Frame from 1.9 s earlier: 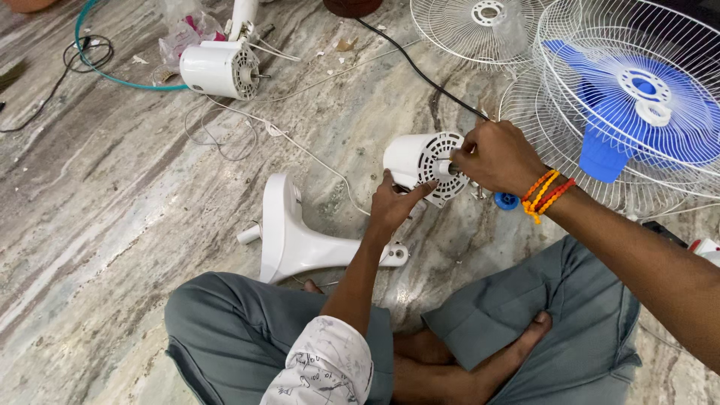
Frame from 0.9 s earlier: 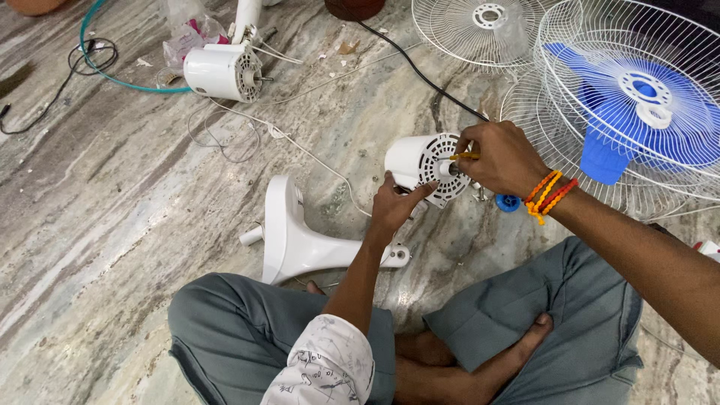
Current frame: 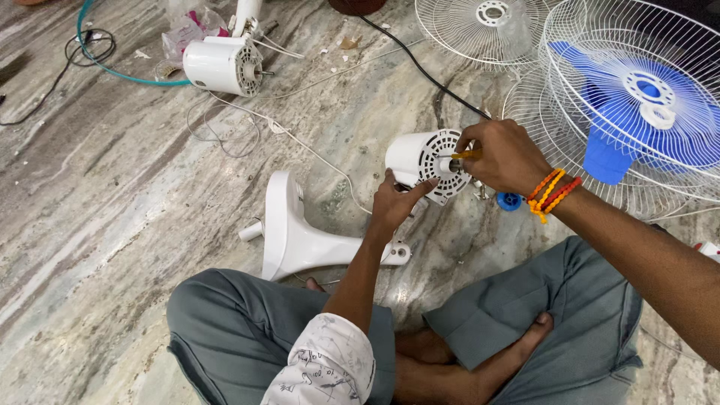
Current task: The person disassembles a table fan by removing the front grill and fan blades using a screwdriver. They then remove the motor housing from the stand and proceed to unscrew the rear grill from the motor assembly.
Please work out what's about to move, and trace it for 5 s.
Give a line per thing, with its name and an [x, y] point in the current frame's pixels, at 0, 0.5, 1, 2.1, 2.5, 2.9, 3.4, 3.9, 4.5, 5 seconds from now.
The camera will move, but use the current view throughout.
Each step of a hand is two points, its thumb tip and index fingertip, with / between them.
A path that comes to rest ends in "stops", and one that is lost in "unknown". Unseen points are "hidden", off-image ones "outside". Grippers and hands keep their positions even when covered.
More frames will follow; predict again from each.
yellow-handled screwdriver: [465, 154] [465, 153] [463, 156] [468, 154] [468, 156] [471, 142] [443, 152] stops
left hand: [436, 183]/[391, 174] [435, 184]/[397, 174] [436, 185]/[400, 175] [435, 186]/[389, 174] [436, 186]/[390, 173] [436, 185]/[387, 172] [435, 186]/[400, 176] [435, 185]/[408, 178] [436, 187]/[391, 174] [434, 186]/[391, 175]
right hand: [462, 164]/[463, 151] [464, 160]/[469, 149] [461, 162]/[471, 154] [461, 160]/[472, 154] [468, 164]/[474, 151] [462, 161]/[476, 155] [437, 163]/[454, 159] [441, 163]/[446, 154] [438, 159]/[450, 158] [437, 162]/[451, 157]

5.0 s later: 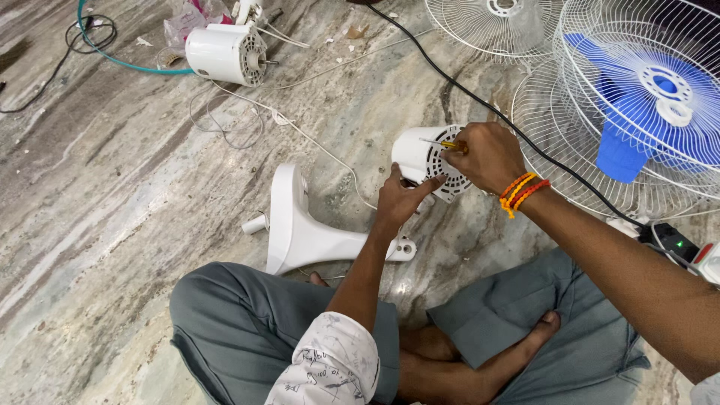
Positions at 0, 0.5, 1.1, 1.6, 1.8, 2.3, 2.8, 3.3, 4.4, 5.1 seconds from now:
yellow-handled screwdriver: [451, 145] [447, 144] [447, 143] [447, 150] [447, 150] [481, 132] [504, 169] [503, 178] [566, 179] [479, 173]
left hand: [443, 182]/[398, 170] [444, 183]/[396, 169] [444, 182]/[398, 168] [443, 183]/[397, 169] [444, 184]/[397, 169] [440, 181]/[396, 168] [436, 175]/[413, 169] [425, 164]/[410, 171] [422, 160]/[388, 170] [418, 157]/[409, 168]
right hand: [446, 157]/[460, 152] [450, 157]/[455, 146] [451, 159]/[454, 147] [451, 162]/[458, 157] [454, 162]/[459, 154] [474, 144]/[481, 135] [496, 181]/[499, 172] [505, 189]/[504, 180] [552, 187]/[559, 190] [479, 179]/[478, 173]

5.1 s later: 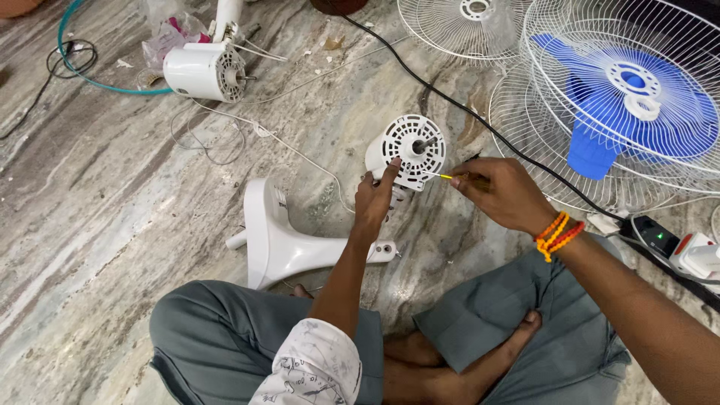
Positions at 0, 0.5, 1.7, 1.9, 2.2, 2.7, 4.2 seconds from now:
yellow-handled screwdriver: [452, 178] [440, 170] [434, 174] [435, 173] [429, 171] [429, 167] [433, 164]
right hand: [451, 184]/[452, 177] [437, 175]/[441, 174] [435, 172]/[443, 184] [435, 172]/[443, 181] [432, 172]/[451, 180] [424, 169]/[446, 170] [432, 169]/[449, 165]

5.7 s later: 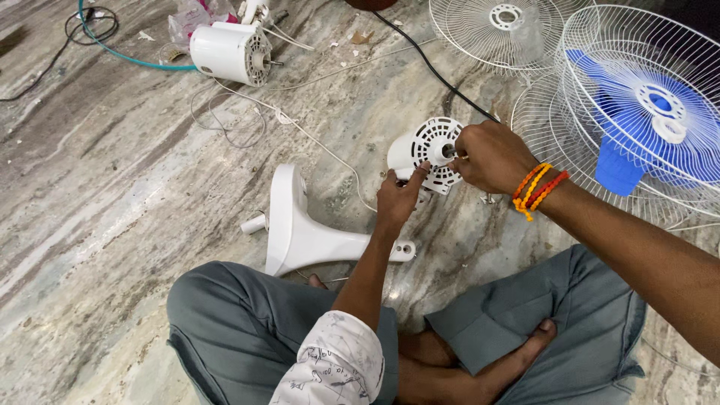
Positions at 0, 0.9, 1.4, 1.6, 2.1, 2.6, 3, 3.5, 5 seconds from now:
right hand: [452, 167]/[463, 160] [457, 165]/[460, 160] [453, 162]/[474, 163] [450, 165]/[469, 164] [448, 168]/[472, 163] [457, 162]/[449, 153] [454, 159]/[470, 162] [450, 167]/[474, 168] [455, 161]/[476, 166]

